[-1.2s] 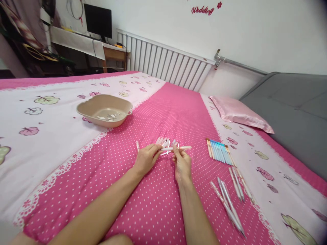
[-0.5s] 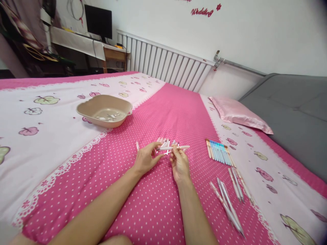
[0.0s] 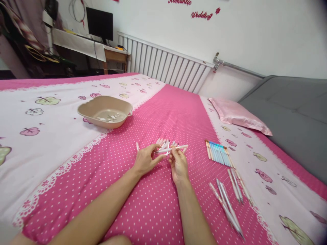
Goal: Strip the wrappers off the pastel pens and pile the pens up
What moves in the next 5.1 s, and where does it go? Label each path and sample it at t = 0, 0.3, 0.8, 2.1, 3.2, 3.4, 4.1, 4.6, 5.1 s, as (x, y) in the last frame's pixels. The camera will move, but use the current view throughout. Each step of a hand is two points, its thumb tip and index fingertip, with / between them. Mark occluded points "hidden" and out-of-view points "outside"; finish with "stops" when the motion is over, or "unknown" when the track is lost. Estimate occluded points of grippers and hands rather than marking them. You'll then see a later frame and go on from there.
pale pink pen: (173, 149) (173, 149) (172, 149) (172, 149) (188, 148) (186, 147) (171, 148) (184, 154) (184, 156)
pale pink pen: (137, 147) (137, 147) (137, 147) (137, 147) (137, 147) (137, 147) (137, 147) (140, 157) (154, 156)
left hand: (163, 154)/(160, 150) (161, 152)/(160, 154) (162, 153)/(161, 151) (162, 154)/(160, 149) (157, 148)/(156, 154) (157, 148)/(157, 151) (161, 154)/(163, 155) (145, 147)/(135, 155) (157, 154)/(154, 163)
right hand: (173, 147)/(171, 148) (172, 147)/(171, 148) (172, 147)/(170, 149) (172, 147)/(171, 148) (185, 146)/(184, 148) (180, 147)/(179, 149) (165, 150)/(164, 153) (184, 151)/(184, 162) (168, 150)/(165, 152)

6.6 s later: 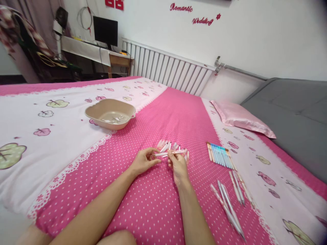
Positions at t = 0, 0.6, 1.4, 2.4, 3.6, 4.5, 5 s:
pale pink pen: (170, 153) (170, 153) (172, 152) (179, 151) (177, 148) hidden hidden
bunch of pastel pens: (228, 209) (228, 209) (228, 209) (228, 209) (228, 209) (223, 198) (210, 172)
left hand: (161, 160)/(159, 153) (160, 158)/(158, 155) (159, 155)/(157, 160) (154, 149)/(154, 160) (153, 148)/(152, 149) (153, 153)/(152, 150) (153, 153)/(152, 151)
right hand: (169, 150)/(168, 153) (168, 151)/(168, 152) (169, 150)/(169, 151) (180, 148)/(178, 150) (171, 150)/(172, 154) (208, 185)/(221, 180) (206, 176)/(205, 175)

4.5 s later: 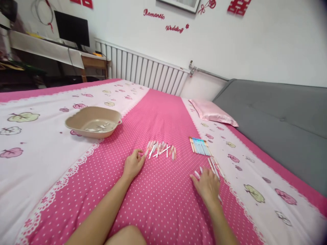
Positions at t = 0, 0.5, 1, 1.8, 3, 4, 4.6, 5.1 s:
bunch of pastel pens: (204, 180) (193, 161) (150, 149) (157, 147) (160, 147) stops
left hand: (144, 155)/(143, 153) (144, 155)/(143, 153) (144, 153)/(143, 153) (149, 158)/(147, 159) (141, 150)/(143, 158) (146, 153)/(142, 154) (146, 153)/(143, 152) (141, 150)/(144, 160)
right hand: (193, 173)/(202, 167) (191, 166)/(190, 165) (147, 144)/(149, 147) (148, 145)/(151, 147) (151, 144)/(151, 145) stops

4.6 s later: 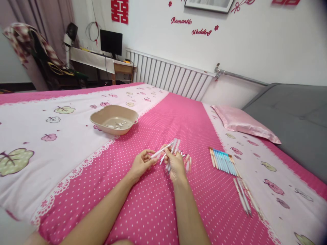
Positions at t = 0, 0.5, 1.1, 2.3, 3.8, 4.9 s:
bunch of pastel pens: (174, 153) (174, 153) (173, 154) (180, 159) (171, 152) (175, 152)
white and pink pen: (162, 150) (163, 150) (163, 150) (158, 156) hidden hidden
left hand: (158, 157)/(155, 155) (153, 153)/(155, 164) (155, 155)/(154, 159) (157, 158)/(155, 153) (167, 163)/(166, 163) (164, 161)/(163, 166)
right hand: (164, 148)/(165, 149) (165, 147)/(165, 148) (165, 147)/(165, 148) (177, 151)/(177, 151) (168, 145)/(164, 148) (163, 151)/(166, 156)

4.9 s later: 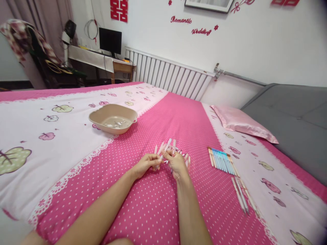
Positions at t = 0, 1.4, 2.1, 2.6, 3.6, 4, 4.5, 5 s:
bunch of pastel pens: (173, 151) (176, 153) (177, 153) (177, 152) (185, 155) (192, 156) (183, 158) (181, 155)
white and lilac pen: (165, 151) (168, 148) (168, 148) (169, 148) (166, 150) (164, 153) (175, 153) (172, 158)
left hand: (162, 160)/(161, 165) (160, 155)/(158, 152) (160, 154)/(158, 154) (158, 151)/(160, 156) (157, 150)/(155, 163) (156, 149)/(154, 161) (156, 150)/(157, 159) (163, 154)/(159, 163)
right hand: (162, 150)/(164, 155) (169, 146)/(167, 146) (168, 146)/(167, 146) (169, 146)/(167, 145) (180, 144)/(179, 144) (188, 146)/(187, 146) (181, 147)/(180, 148) (173, 150)/(173, 151)

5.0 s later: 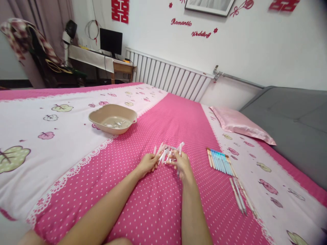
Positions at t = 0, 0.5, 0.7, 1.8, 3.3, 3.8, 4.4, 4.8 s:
bunch of pastel pens: (180, 155) (177, 156) (178, 155) (168, 149) stops
left hand: (163, 154)/(159, 164) (159, 154)/(158, 163) (161, 155)/(158, 163) (163, 160)/(161, 164) (159, 153)/(158, 155) (157, 150)/(157, 158) (156, 150)/(157, 160) (158, 153)/(158, 157)
right hand: (173, 150)/(172, 152) (169, 153)/(170, 159) (172, 149)/(172, 155) (165, 147)/(166, 152) (168, 147)/(166, 146) stops

